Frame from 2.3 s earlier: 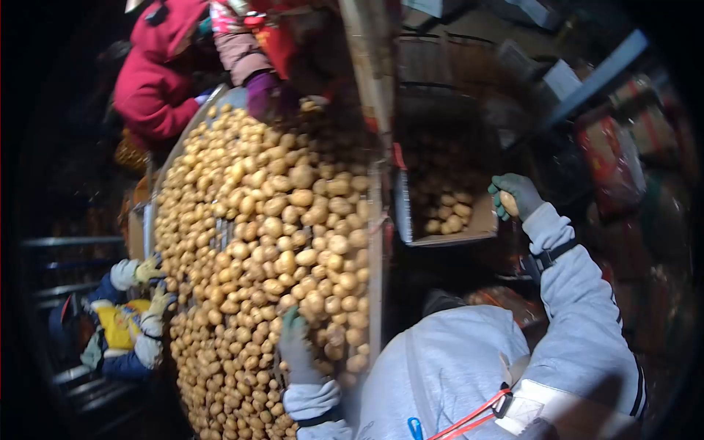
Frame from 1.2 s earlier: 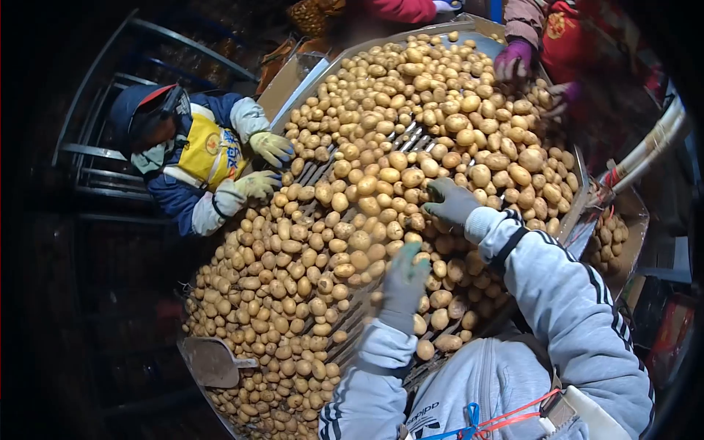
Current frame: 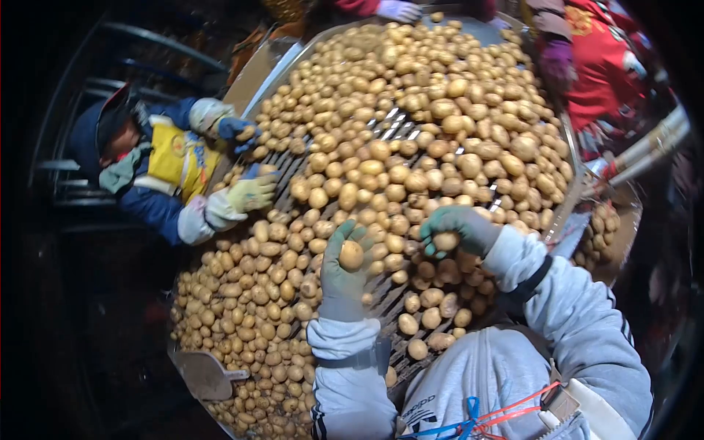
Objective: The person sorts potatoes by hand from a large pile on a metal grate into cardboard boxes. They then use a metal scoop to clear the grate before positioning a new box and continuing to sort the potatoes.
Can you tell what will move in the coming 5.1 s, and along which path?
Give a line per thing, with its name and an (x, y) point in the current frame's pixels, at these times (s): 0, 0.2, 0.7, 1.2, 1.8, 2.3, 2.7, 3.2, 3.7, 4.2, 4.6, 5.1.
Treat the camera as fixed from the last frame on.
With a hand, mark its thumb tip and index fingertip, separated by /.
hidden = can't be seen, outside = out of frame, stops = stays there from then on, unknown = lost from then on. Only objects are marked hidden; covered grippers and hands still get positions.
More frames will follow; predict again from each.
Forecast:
yellow potato: (351, 255) (441, 255) (593, 278) hidden hidden hidden hidden hidden hidden hidden hidden hidden
yellow potato: (445, 240) (467, 285) (599, 299) hidden hidden hidden hidden hidden hidden hidden hidden hidden
yellow potato: hidden hidden hidden hidden hidden (426, 261) (437, 273) (435, 278) (551, 309) hidden hidden hidden
yellow potato: hidden hidden hidden hidden hidden hidden hidden (319, 224) (534, 281) hidden hidden hidden
left hand: (337, 237)/(350, 225) (445, 251)/(438, 230) (503, 283)/(493, 255) (424, 284)/(407, 264) (303, 291)/(294, 280) (317, 235)/(298, 226) (293, 208)/(284, 197) (322, 235)/(315, 212) (405, 297)/(386, 270) (401, 286)/(374, 269) (353, 312)/(346, 299) (293, 292)/(279, 284)
right hand: (433, 236)/(425, 235) (455, 257)/(444, 261) (602, 273)/(591, 270) (434, 252)/(427, 244) (348, 274)/(347, 261) (414, 248)/(406, 254) (421, 260)/(411, 262) (414, 267)/(401, 263) (539, 283)/(525, 291) (564, 241)/(553, 235) (338, 256)/(334, 242) (329, 263)/(332, 262)

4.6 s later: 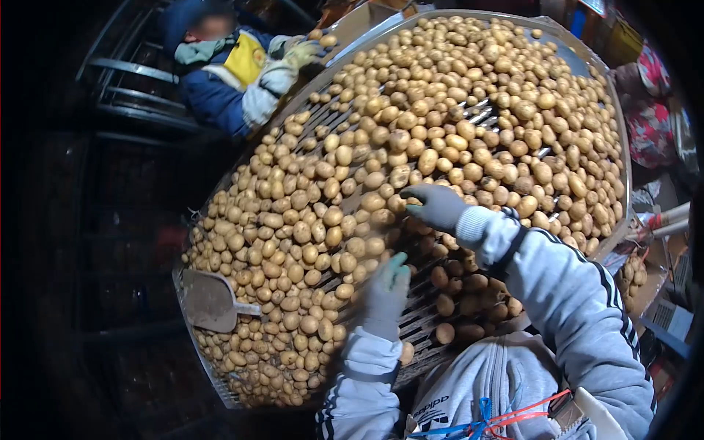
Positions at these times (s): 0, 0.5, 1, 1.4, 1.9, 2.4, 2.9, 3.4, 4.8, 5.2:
yellow potato: hidden hidden (466, 264) (488, 262) (573, 297) hidden hidden hidden hidden hidden
yellow potato: hidden (399, 221) (441, 249) (471, 241) (572, 268) hidden hidden hidden hidden hidden
yellow potato: hidden hidden hidden (362, 194) (560, 269) hidden hidden hidden hidden hidden
yellow potato: hidden hidden hidden hidden hidden hidden hidden hidden (426, 229) (442, 241)
yellow potato: hidden hidden hidden hidden hidden hidden hidden (457, 218) (416, 251) (431, 263)
left hand: (408, 271)/(403, 257) (342, 238)/(328, 226) (391, 220)/(384, 208) (370, 190)/(356, 185) (568, 268)/(569, 258) (536, 228)/(529, 203) (481, 272)/(477, 248) (460, 219)/(450, 200) (417, 225)/(424, 216) (437, 234)/(448, 226)
right hand: (411, 209)/(409, 196) (398, 215)/(399, 216) (443, 236)/(436, 257) (476, 221)/(461, 249) (582, 258)/(560, 262) (642, 289)/(638, 278) (487, 172)/(490, 155) (500, 159)/(499, 155) (429, 165)/(427, 159) (474, 198)/(464, 194)

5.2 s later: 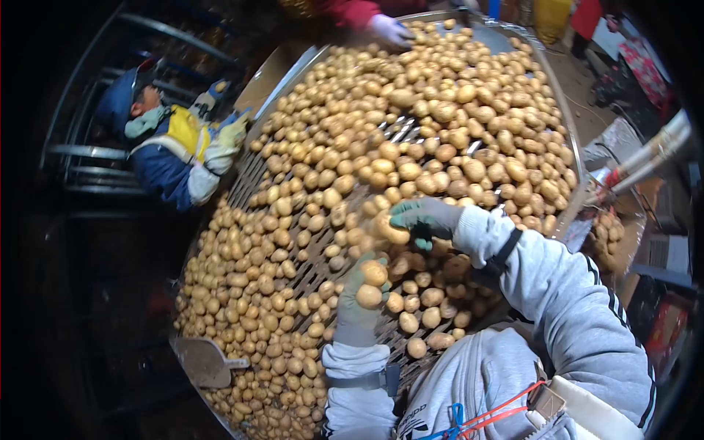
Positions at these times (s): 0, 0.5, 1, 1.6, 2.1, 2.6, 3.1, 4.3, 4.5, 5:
yellow potato: (374, 273) (583, 253) hidden hidden hidden hidden hidden hidden hidden hidden
yellow potato: (368, 296) (569, 269) hidden hidden hidden hidden hidden hidden hidden hidden
yellow potato: (392, 228) (596, 258) hidden hidden hidden hidden hidden hidden hidden hidden
yellow potato: hidden hidden hidden hidden (394, 213) (421, 244) (569, 271) hidden hidden hidden
yellow potato: hidden hidden hidden hidden (392, 107) (460, 261) (576, 295) hidden hidden hidden
left hand: (365, 269)/(379, 257) (578, 248)/(577, 239) (380, 265)/(373, 251) (386, 198)/(393, 192) (377, 197)/(396, 191) (427, 236)/(417, 217) (522, 269)/(513, 239) (471, 253)/(452, 231) (389, 296)/(363, 287) (427, 300)/(390, 294)
right hand: (394, 226)/(387, 223) (603, 251)/(593, 244) (514, 175)/(507, 167) (408, 134)/(408, 134) (392, 118)/(390, 100) (443, 253)/(429, 251) (579, 259)/(556, 274) (562, 287)/(550, 277) (478, 334)/(464, 323) (455, 327)/(438, 316)

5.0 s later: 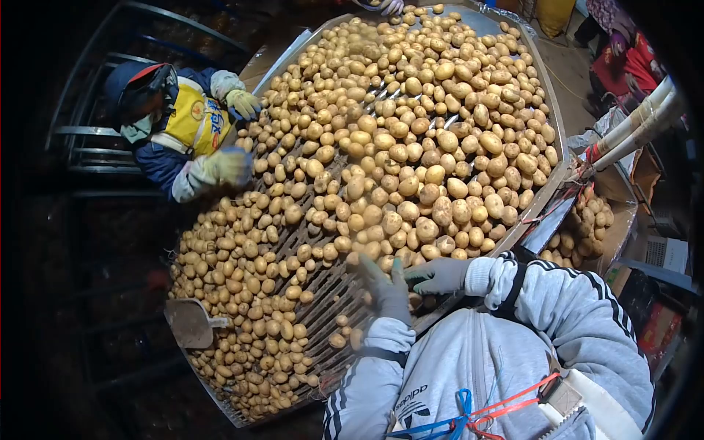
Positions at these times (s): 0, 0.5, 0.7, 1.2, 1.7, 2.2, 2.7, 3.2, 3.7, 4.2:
left hand: (396, 264)/(360, 257) (426, 194)/(402, 181) (435, 174)/(425, 155) (314, 253)/(295, 249) (371, 132)/(356, 127) (326, 226)/(316, 217) (392, 313)/(376, 293) (433, 238)/(404, 214) (431, 200)/(416, 183) (395, 221)/(407, 209)
right hand: (420, 291)/(404, 280) (440, 227)/(427, 216) (441, 187)/(434, 165) (365, 286)/(352, 272) (374, 211)/(367, 197) (473, 136)/(473, 131) (453, 144)/(446, 125) (494, 221)/(488, 217) (499, 227)/(492, 223) (494, 140)/(494, 130)

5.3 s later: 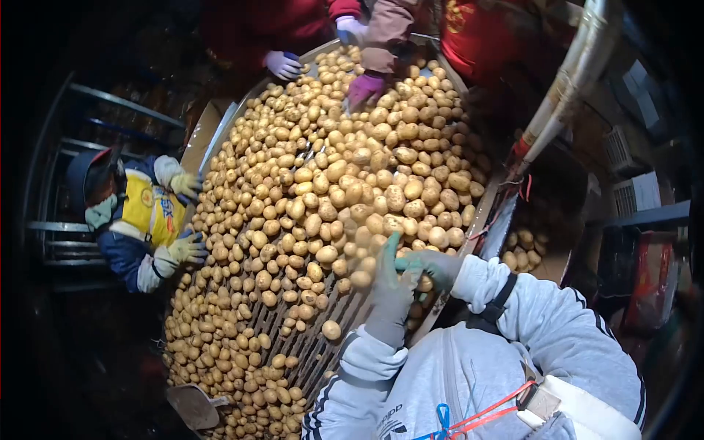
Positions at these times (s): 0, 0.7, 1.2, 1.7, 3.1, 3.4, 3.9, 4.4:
yellow potato: hidden hidden hidden (413, 156) (490, 247) (483, 256) (467, 263) (511, 273)
yellow potato: hidden hidden hidden hidden hidden hidden (356, 190) (489, 258)
left hand: (414, 261)/(397, 240) (401, 267)/(400, 257) (305, 267)/(303, 256) (350, 190)/(345, 176) (355, 208)/(345, 185) (366, 201)/(340, 180) (363, 194)/(350, 182) (444, 289)/(429, 259)
right hand: (399, 271)/(390, 278) (431, 191)/(424, 186) (374, 177)/(378, 163) (420, 146)/(406, 143) (481, 218)/(468, 231) (471, 228)/(460, 241) (454, 236)/(438, 246) (492, 254)/(483, 259)

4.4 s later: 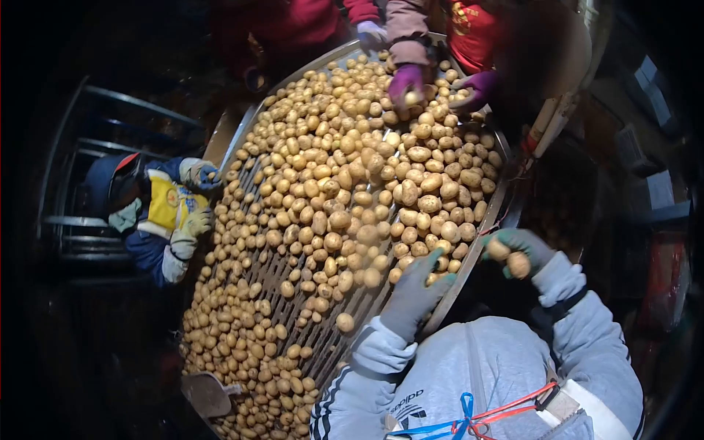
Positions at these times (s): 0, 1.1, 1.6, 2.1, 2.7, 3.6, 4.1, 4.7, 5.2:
yellow potato: hidden hidden hidden hidden (297, 380) (327, 378) (506, 312) (580, 314) hidden
yellow potato: hidden hidden hidden hidden hidden hidden (511, 331) (573, 328) hidden
left hand: (453, 279)/(440, 250) (295, 412)/(288, 417) (336, 355)/(315, 343) (322, 410)/(303, 403) (300, 376)/(288, 374) (314, 374)/(316, 362) (350, 340)/(355, 326) (310, 349)/(311, 339) (278, 365)/(264, 368)
right hand: (500, 246)/(491, 251) (395, 328)/(396, 328) (354, 373)/(357, 369) (348, 369)/(352, 364) (309, 357)/(311, 347) (323, 397)/(323, 388) (513, 317)/(503, 300) (593, 307)/(604, 303) (429, 298)/(425, 289)

